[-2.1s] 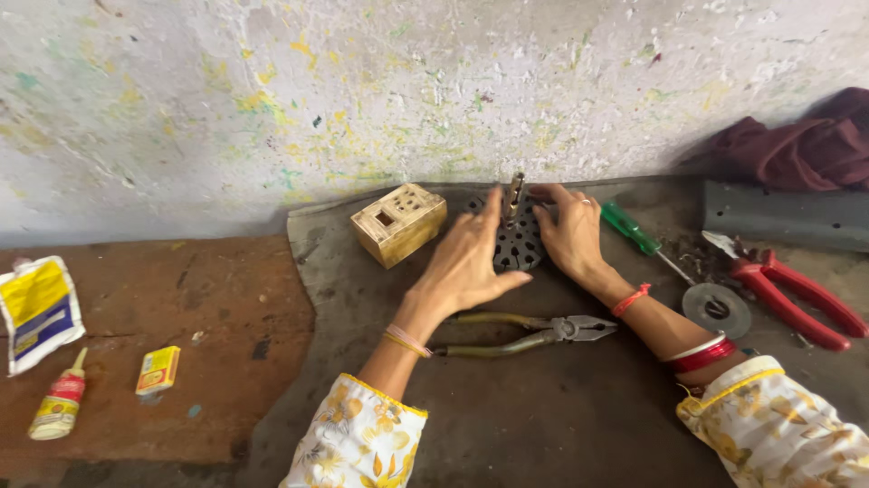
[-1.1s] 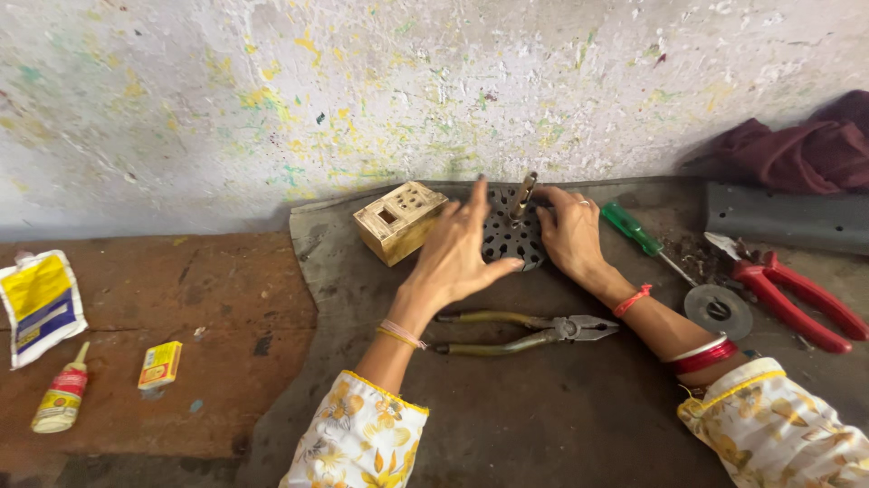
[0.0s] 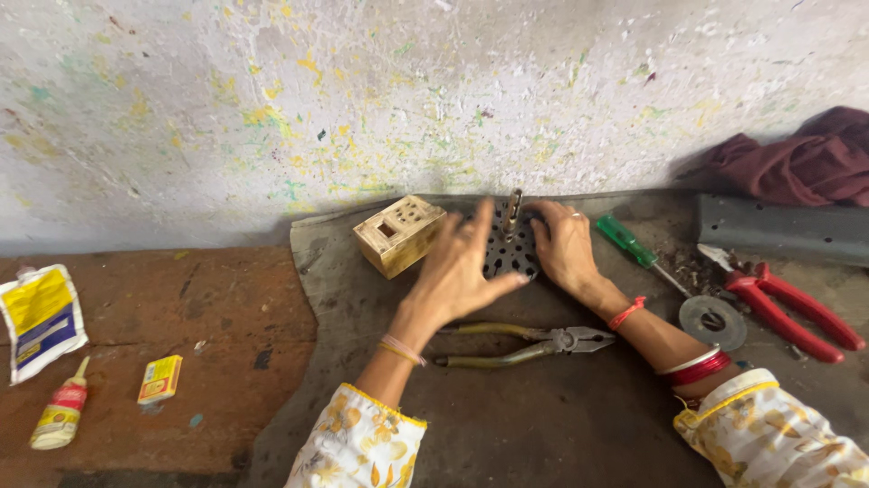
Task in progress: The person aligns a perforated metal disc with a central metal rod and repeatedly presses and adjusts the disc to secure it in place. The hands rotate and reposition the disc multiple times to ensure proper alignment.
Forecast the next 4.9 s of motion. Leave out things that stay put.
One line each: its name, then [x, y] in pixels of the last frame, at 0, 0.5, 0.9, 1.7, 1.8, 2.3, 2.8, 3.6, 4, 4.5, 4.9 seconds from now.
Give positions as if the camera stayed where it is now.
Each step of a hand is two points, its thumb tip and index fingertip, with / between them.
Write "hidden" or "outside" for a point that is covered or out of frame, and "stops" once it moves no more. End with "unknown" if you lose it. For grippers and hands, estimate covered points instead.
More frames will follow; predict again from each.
left hand: [520, 281]/[481, 201] [513, 271]/[469, 189] [530, 286]/[497, 203] [518, 270]/[494, 224] [517, 269]/[492, 228] [522, 271]/[502, 246] [535, 291]/[490, 239] [539, 284]/[482, 230] [521, 274]/[470, 221] [528, 294]/[488, 229] [533, 302]/[500, 205]

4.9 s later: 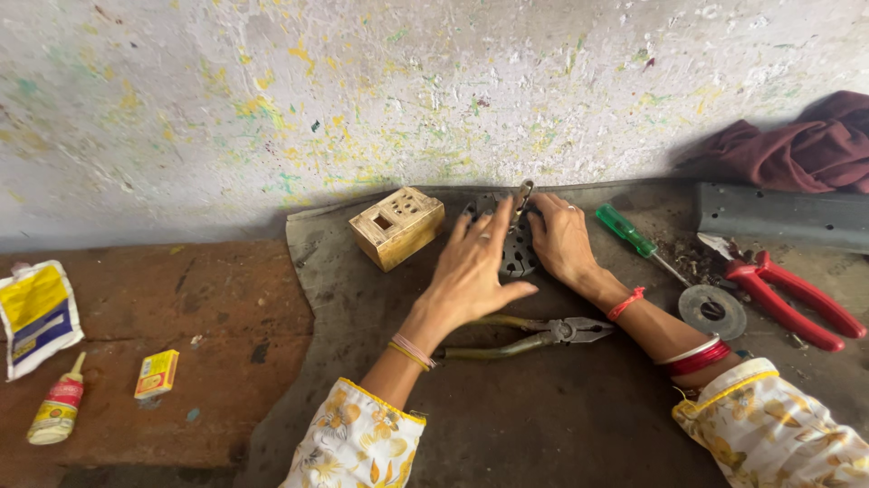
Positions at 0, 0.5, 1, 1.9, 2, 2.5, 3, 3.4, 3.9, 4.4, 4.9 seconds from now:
left hand: [533, 294]/[499, 196] [530, 285]/[489, 189] [518, 278]/[478, 182] [535, 294]/[501, 197] [524, 282]/[485, 191] [517, 276]/[479, 182] [532, 294]/[500, 191] [523, 283]/[486, 189] [518, 262]/[474, 177] [514, 270]/[485, 184] [516, 270]/[476, 181]
right hand: [533, 214]/[530, 197] [532, 213]/[528, 197] [533, 215]/[529, 200] [532, 217]/[531, 199] [533, 215]/[533, 199] [533, 215]/[532, 198] [533, 215]/[531, 202] [532, 216]/[532, 199] [530, 214]/[532, 197] [534, 207]/[533, 184] [524, 211]/[513, 173]

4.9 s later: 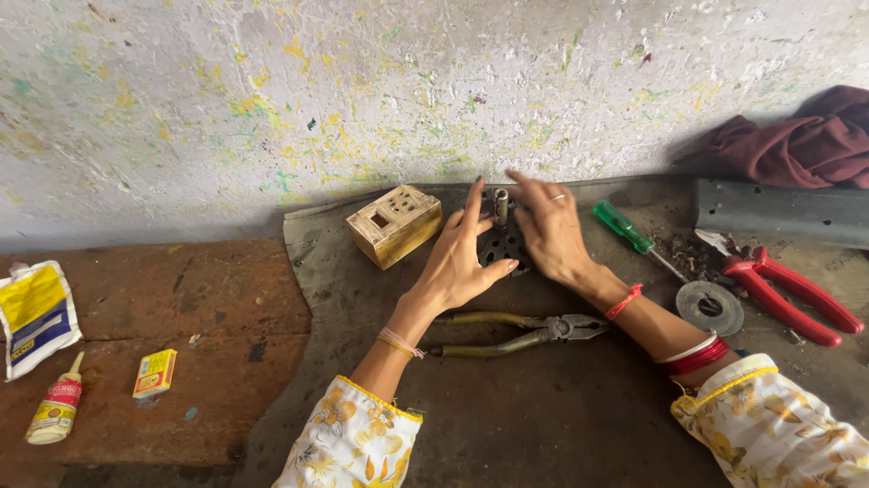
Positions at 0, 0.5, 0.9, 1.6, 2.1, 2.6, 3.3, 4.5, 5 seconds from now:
left hand: [513, 267]/[473, 178] [509, 262]/[484, 194] [517, 270]/[486, 196] [520, 280]/[486, 218] [513, 268]/[475, 186] [518, 279]/[490, 192] [515, 275]/[475, 186] [528, 285]/[472, 199] [519, 267]/[461, 180]
right hand: [521, 208]/[510, 170] [519, 216]/[512, 194] [521, 220]/[509, 199] [527, 208]/[518, 178] [525, 197]/[527, 168] [517, 210]/[516, 177] [522, 212]/[519, 177] [537, 195]/[544, 157] [530, 200]/[529, 169]

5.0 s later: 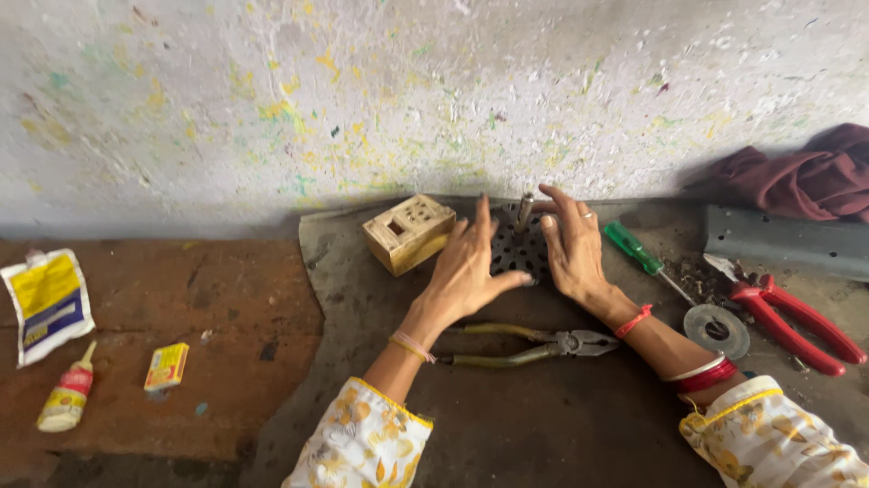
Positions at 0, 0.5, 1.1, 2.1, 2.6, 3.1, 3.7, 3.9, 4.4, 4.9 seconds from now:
left hand: [530, 281]/[477, 193] [544, 299]/[497, 200] [540, 304]/[506, 207] [543, 313]/[512, 210] [525, 282]/[477, 189] [546, 301]/[509, 206] [533, 289]/[496, 201] [541, 301]/[507, 213] [543, 298]/[502, 210] [519, 288]/[478, 197]
right hand: [545, 216]/[544, 186] [538, 220]/[540, 191] [530, 233]/[537, 185] [531, 226]/[541, 200] stops

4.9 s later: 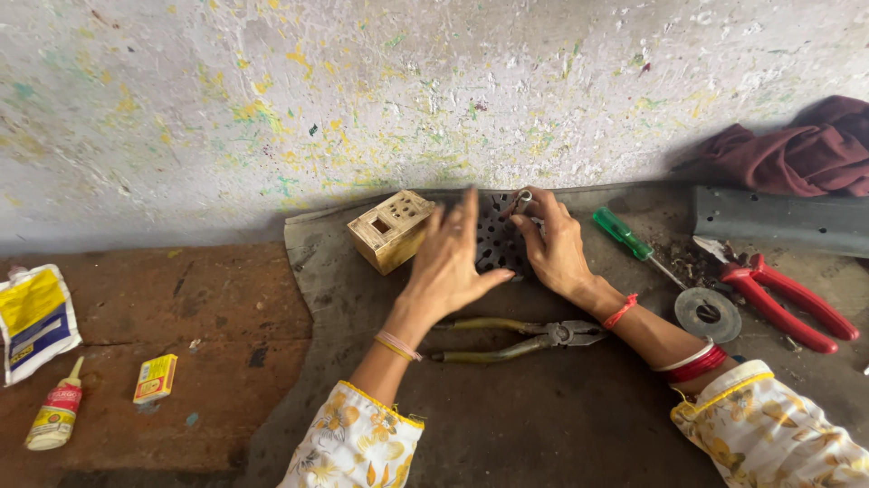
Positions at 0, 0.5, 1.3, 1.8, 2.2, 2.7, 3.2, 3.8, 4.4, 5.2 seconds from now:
left hand: [509, 278]/[463, 188] [531, 290]/[488, 202] [534, 295]/[494, 201] [505, 272]/[455, 186] [510, 275]/[461, 187] [536, 301]/[495, 207] [517, 286]/[476, 197] [517, 286]/[474, 199] [512, 276]/[463, 192] [515, 281]/[466, 195]

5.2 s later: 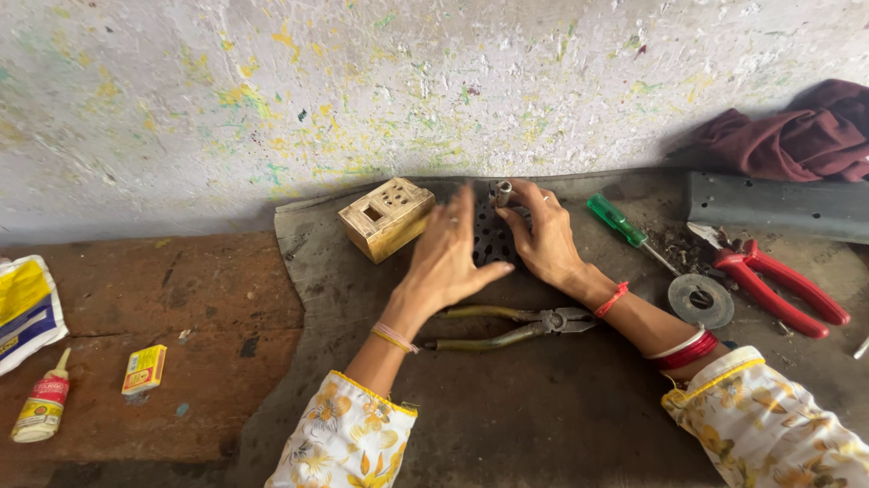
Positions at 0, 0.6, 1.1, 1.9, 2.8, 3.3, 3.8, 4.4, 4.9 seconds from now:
left hand: [509, 269]/[458, 182] [511, 262]/[475, 176] [514, 254]/[489, 182] [510, 266]/[484, 209] [475, 253]/[454, 188] [510, 257]/[458, 191] [500, 266]/[450, 195] stops
right hand: [505, 212]/[512, 181] [491, 227]/[501, 164] [519, 209]/[513, 184] [552, 213]/[520, 201] [524, 220]/[515, 206] [514, 236]/[513, 210] [506, 264]/[509, 229] [527, 236]/[517, 213] [544, 245]/[520, 230]

